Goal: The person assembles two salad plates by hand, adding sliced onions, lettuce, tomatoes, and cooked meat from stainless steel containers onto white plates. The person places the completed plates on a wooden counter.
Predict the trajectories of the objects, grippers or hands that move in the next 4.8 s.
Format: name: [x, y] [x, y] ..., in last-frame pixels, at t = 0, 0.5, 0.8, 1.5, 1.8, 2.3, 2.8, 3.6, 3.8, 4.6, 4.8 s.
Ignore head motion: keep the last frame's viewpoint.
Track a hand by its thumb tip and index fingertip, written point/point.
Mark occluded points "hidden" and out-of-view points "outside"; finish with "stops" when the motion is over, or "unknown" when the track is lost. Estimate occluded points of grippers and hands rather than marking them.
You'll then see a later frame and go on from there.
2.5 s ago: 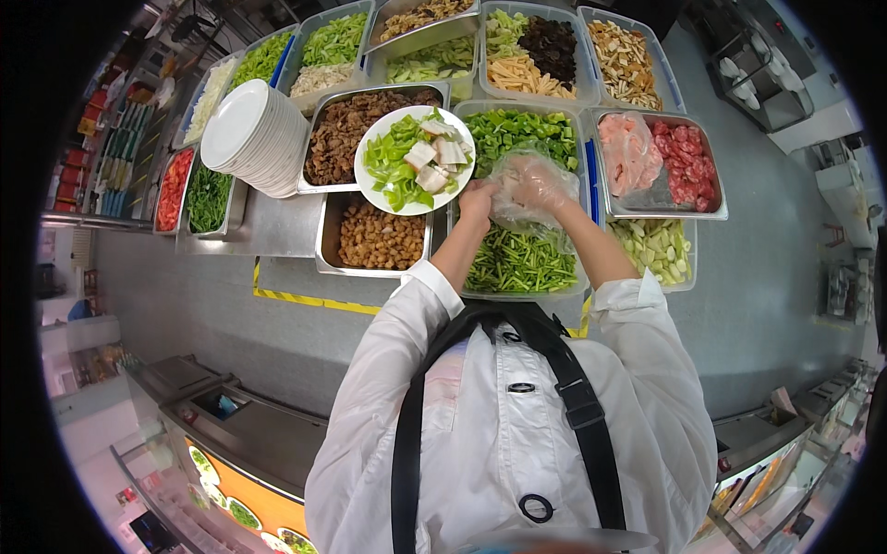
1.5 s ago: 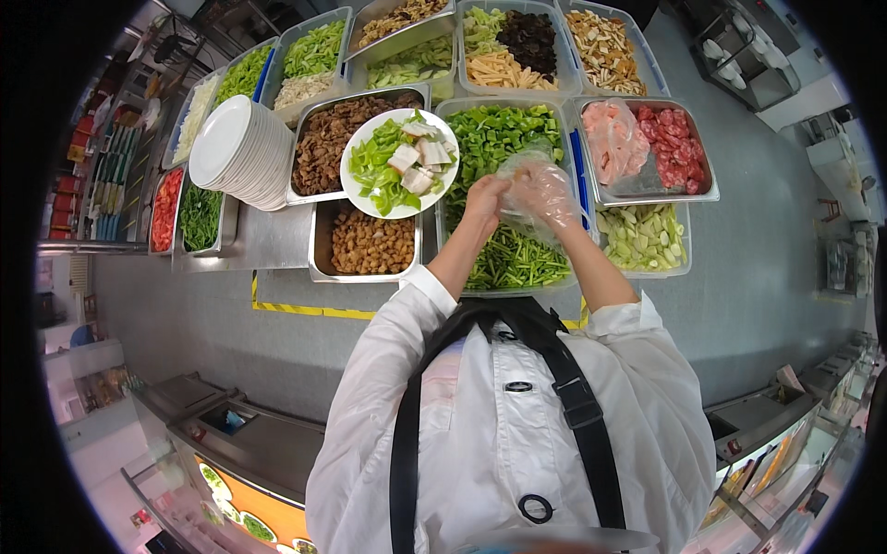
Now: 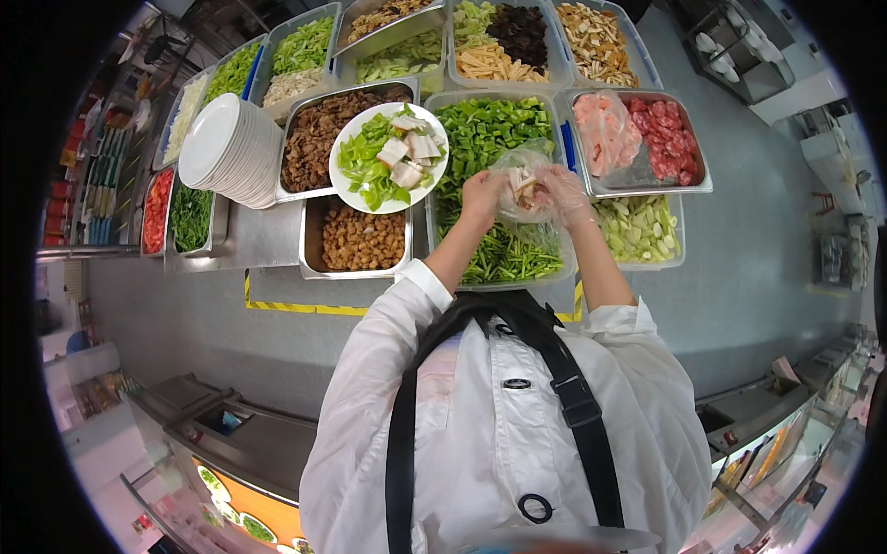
clear plastic bag of sliced pork: [525, 187] [527, 190] [530, 191] [529, 194] [538, 194] [549, 201] [537, 205] [528, 201] [522, 194] [527, 194] [531, 192]
pale pork belly slice: hidden hidden hidden hidden hidden hidden [496, 148] [396, 114] stops
left hand: [506, 178]/[497, 171] [511, 185]/[511, 186] [514, 184]/[514, 184] [514, 187]/[512, 180] [514, 186]/[518, 180] [526, 186]/[533, 181] [522, 188]/[529, 181] [503, 197]/[506, 186] [495, 191]/[502, 185] [508, 186]/[512, 179] [510, 188]/[514, 180]
right hand: [536, 172]/[535, 174] [514, 190]/[529, 179] [517, 189]/[529, 181] [540, 185]/[546, 175] [564, 185]/[564, 177] [551, 200]/[558, 190] [504, 143]/[495, 134] [421, 63]/[418, 70] [494, 108]/[494, 115] [528, 181]/[532, 176] [534, 178]/[534, 177]

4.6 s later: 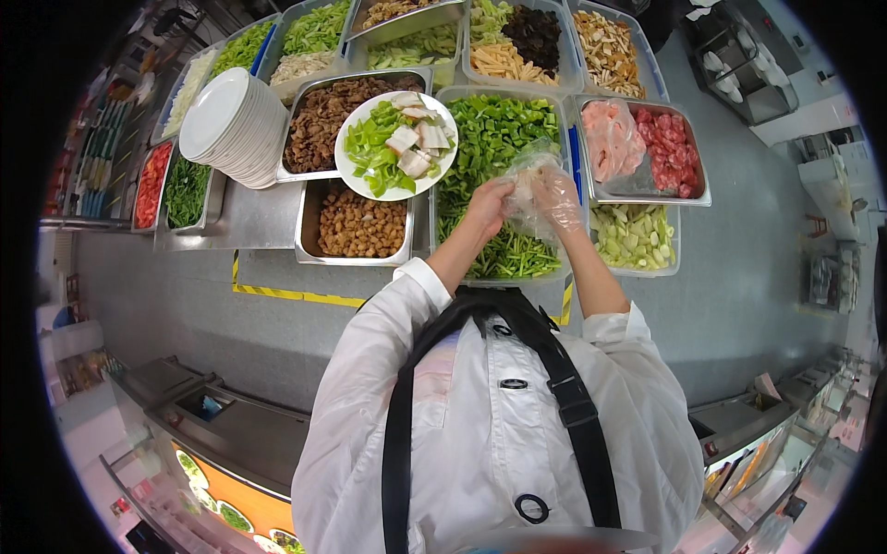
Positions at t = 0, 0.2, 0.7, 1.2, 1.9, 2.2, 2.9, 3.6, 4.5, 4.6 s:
right hand: [532, 179]/[535, 175] [538, 177]/[538, 176] [529, 182]/[534, 186] [531, 185]/[535, 191] [554, 176]/[548, 177] [545, 175]/[543, 172] [537, 176]/[540, 176] [535, 189]/[541, 176] [563, 174]/[559, 169] [563, 168]/[558, 160]

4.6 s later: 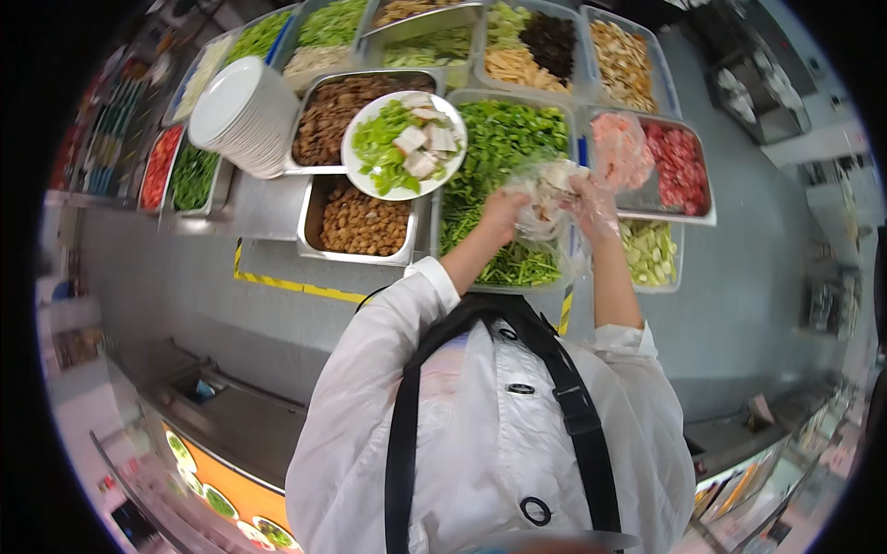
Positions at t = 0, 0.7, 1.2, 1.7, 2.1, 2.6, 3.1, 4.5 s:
clear plastic bag of sliced pork: [538, 204] [531, 213] [527, 217] [530, 204] [532, 198] [535, 196] [530, 202] [509, 216]
pale pork belly slice: [563, 176] [416, 105] stops
left hand: [527, 197]/[524, 185] [522, 208]/[522, 193] [518, 210]/[519, 197] [504, 217]/[512, 194] [504, 210]/[512, 192] [506, 202]/[516, 190] [503, 191]/[517, 193] [484, 183]/[474, 154]
right hand: [570, 179]/[566, 170] [416, 110]/[420, 94] [417, 111]/[419, 95] [515, 131]/[513, 134] [509, 221]/[527, 181] [511, 224]/[516, 220] [518, 205]/[527, 194] [524, 154]/[524, 149]

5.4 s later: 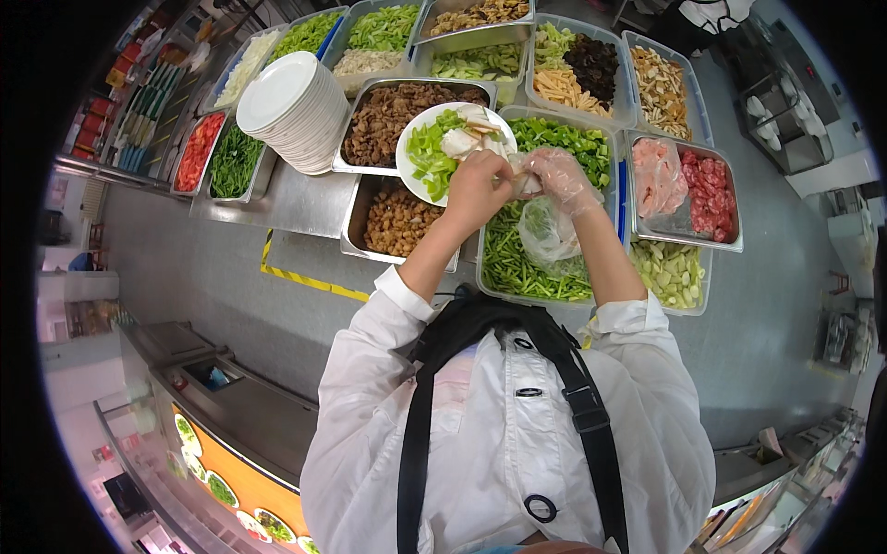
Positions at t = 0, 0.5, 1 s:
small bunch of pork belly slices: [521, 177] [513, 169] [496, 137]
left hand: [505, 182]/[503, 175] [500, 181]/[491, 174] [437, 142]/[433, 136]
right hand: [527, 162]/[523, 168] [516, 157]/[517, 159] [507, 119]/[503, 123]

